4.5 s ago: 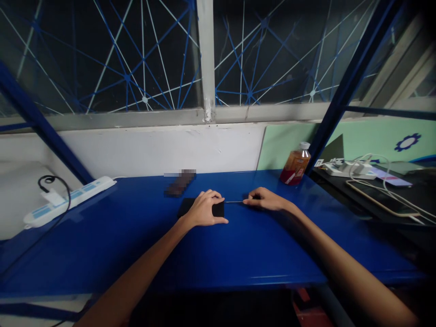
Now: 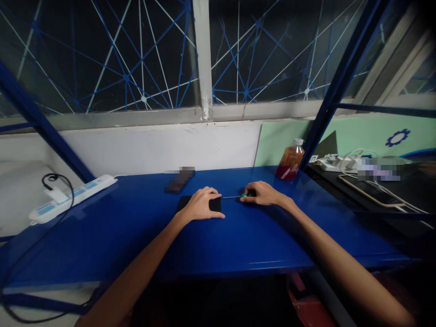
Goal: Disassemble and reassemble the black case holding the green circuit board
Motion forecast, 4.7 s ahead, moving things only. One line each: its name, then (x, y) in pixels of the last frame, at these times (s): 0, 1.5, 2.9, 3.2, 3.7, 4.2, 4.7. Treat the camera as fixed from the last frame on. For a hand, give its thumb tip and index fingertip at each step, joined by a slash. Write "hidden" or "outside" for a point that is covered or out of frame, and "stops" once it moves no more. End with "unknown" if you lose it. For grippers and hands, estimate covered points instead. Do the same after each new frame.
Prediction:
flat black rectangular case: (200, 205) (200, 204) (202, 196) stops
green-handled screwdriver: (244, 196) (252, 186) (245, 195) stops
left hand: (226, 218)/(225, 196) (225, 211)/(223, 187) (221, 202)/(221, 184) (221, 203)/(222, 186) (222, 199)/(221, 183) stops
right hand: (242, 199)/(247, 197) (248, 189)/(257, 190) (242, 198)/(249, 202) (242, 199)/(250, 203) (241, 196)/(250, 200) stops

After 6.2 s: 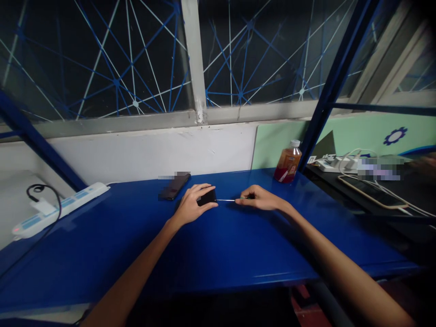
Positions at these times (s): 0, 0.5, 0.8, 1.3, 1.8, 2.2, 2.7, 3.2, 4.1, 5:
flat black rectangular case: (198, 201) (198, 201) (198, 200) (198, 200) (198, 200) (196, 201) (193, 206) (193, 206) (193, 207) (190, 209)
left hand: (217, 205)/(216, 188) (217, 205)/(217, 188) (216, 204)/(216, 188) (217, 205)/(217, 188) (217, 205)/(217, 188) (217, 208)/(216, 191) (215, 213)/(216, 196) (215, 213)/(215, 197) (215, 213)/(217, 201) (213, 212)/(219, 210)
right hand: (237, 201)/(251, 206) (238, 202)/(251, 206) (238, 201)/(250, 206) (238, 203)/(247, 208) (239, 196)/(251, 205) (239, 205)/(245, 204) (234, 207)/(240, 208) (233, 207)/(236, 203) (235, 209)/(240, 206) (237, 212)/(241, 204)

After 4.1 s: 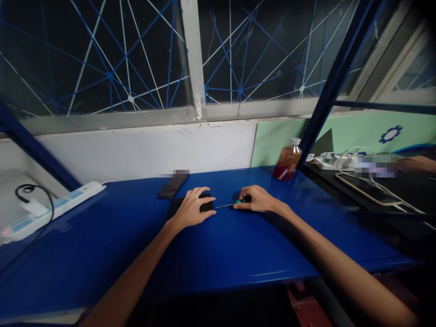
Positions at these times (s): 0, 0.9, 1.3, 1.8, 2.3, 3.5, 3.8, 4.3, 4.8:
left hand: (215, 212)/(217, 200) (213, 211)/(219, 209) stops

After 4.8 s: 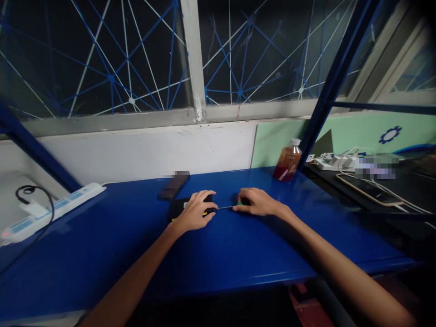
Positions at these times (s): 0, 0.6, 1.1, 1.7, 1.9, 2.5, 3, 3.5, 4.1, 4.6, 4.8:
flat black rectangular case: (191, 208) (192, 208) (191, 208) (193, 208) (197, 205) (202, 205) (197, 210) stops
green-handled screwdriver: (238, 205) (239, 203) (243, 197) (247, 194) (247, 193) (249, 193) (247, 193) (246, 193) stops
left hand: (214, 211)/(218, 210) (216, 210)/(218, 210) (217, 205)/(219, 208) (208, 213)/(211, 196) (212, 212)/(214, 197) (215, 207)/(214, 195) (202, 194)/(195, 193) (188, 204)/(211, 199) (210, 206)/(211, 196) (211, 194)/(212, 202) (208, 195)/(213, 207)
right hand: (234, 209)/(240, 204) (236, 209)/(241, 203) (239, 202)/(245, 198) (242, 198)/(249, 196) (243, 198)/(249, 195) (245, 196)/(250, 193) (244, 197)/(249, 194) (242, 197)/(249, 196) (241, 201)/(247, 199) stops

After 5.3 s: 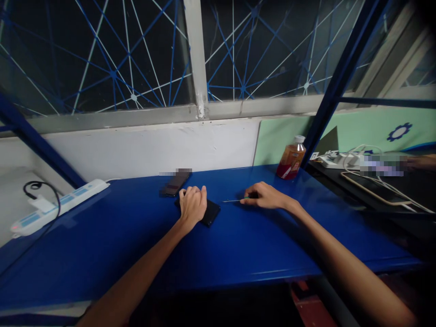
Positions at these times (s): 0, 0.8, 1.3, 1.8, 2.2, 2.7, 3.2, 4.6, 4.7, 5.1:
left hand: (206, 188)/(206, 201) (209, 189)/(204, 201) (208, 192)/(203, 202) (214, 208)/(210, 200) (214, 229)/(213, 199) (219, 225)/(217, 198) stops
right hand: (243, 202)/(249, 204) (241, 207)/(246, 207) (240, 206)/(245, 206) (240, 203)/(245, 204) (238, 203)/(243, 203) (237, 198)/(240, 199) (236, 198)/(240, 199) (236, 205)/(241, 198) stops

